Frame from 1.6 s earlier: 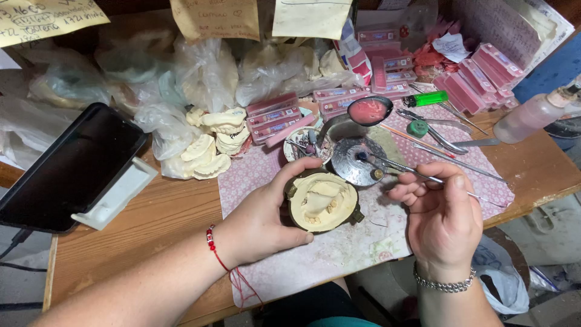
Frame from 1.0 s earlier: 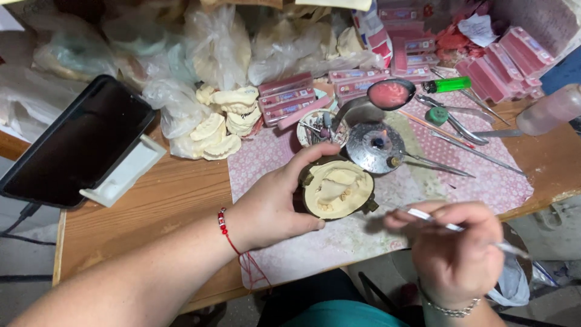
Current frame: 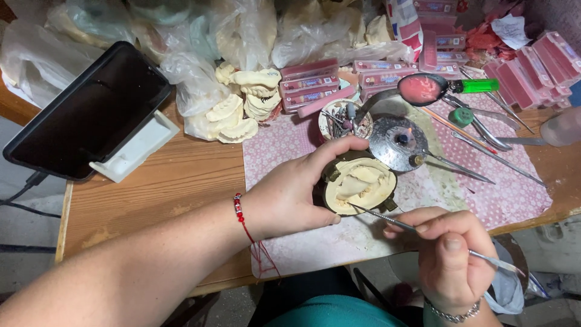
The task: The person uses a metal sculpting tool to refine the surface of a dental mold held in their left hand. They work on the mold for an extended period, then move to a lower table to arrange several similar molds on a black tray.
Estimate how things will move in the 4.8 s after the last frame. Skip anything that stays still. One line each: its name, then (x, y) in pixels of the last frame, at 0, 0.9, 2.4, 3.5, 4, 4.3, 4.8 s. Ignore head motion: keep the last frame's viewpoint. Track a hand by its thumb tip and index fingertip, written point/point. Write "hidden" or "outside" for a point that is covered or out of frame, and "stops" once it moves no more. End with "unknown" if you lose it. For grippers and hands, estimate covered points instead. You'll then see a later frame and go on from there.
metal sculpting tool: (436, 238) (420, 210) (428, 234) (428, 220) (424, 229) (408, 265) (396, 274)
left hand: (333, 216)/(365, 146) (345, 219)/(364, 151) (340, 220)/(364, 152) (329, 219)/(366, 159) (334, 218)/(367, 161) stops
right hand: (449, 238)/(428, 235) (407, 192)/(386, 209) (430, 232)/(404, 221) (419, 214)/(395, 214) (413, 223)/(392, 220) (404, 265)/(380, 244) (392, 276)/(371, 258)

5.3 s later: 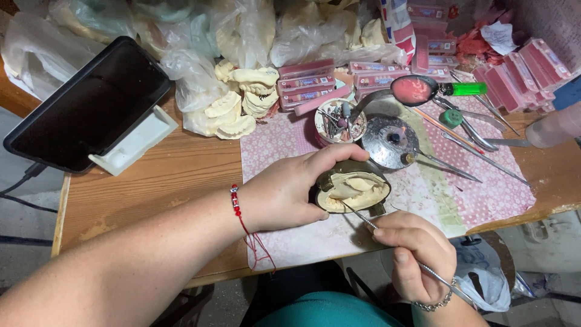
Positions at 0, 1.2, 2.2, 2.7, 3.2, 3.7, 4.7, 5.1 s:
metal sculpting tool: (407, 255) (406, 257) (408, 261) (407, 261) (419, 260) (428, 252) (412, 247) (410, 256)
left hand: (330, 213)/(363, 159) (331, 212)/(365, 160) (333, 212)/(366, 162) (328, 213)/(365, 163) (325, 214)/(365, 160) (333, 217)/(359, 149) stops
right hand: (401, 251)/(377, 235) (400, 252)/(375, 239) (403, 257)/(377, 244) (400, 258)/(375, 245) (416, 261)/(387, 250) (426, 250)/(400, 241) (403, 239)/(387, 238) (395, 249)/(383, 244)

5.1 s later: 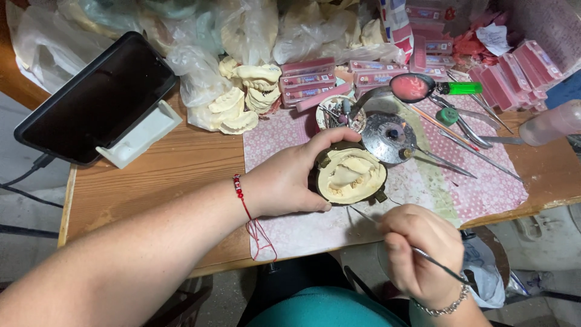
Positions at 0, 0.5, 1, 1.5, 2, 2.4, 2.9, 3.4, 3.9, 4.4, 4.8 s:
metal sculpting tool: (407, 243) (409, 246) (481, 237) (460, 160) (467, 162) stops
right hand: (393, 237)/(381, 233) (399, 237)/(384, 237) (481, 230)/(449, 220) (475, 157)/(452, 151) (485, 156)/(461, 155) (488, 158)/(460, 153) (492, 159)/(462, 155) (491, 162)/(461, 155) (486, 161)/(460, 155) stops

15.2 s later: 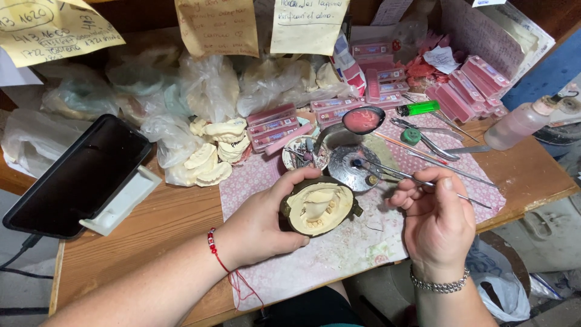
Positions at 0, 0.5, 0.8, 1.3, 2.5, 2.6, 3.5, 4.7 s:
metal sculpting tool: (427, 183) (427, 183) (426, 183) (426, 183) (413, 243) (395, 247) (390, 248) (375, 243)
right hand: (445, 179)/(422, 177) (443, 180)/(421, 178) (443, 180)/(421, 178) (442, 180)/(420, 177) (433, 244)/(407, 239) (412, 254)/(393, 246) (398, 249)/(385, 248) (354, 236)/(343, 253)

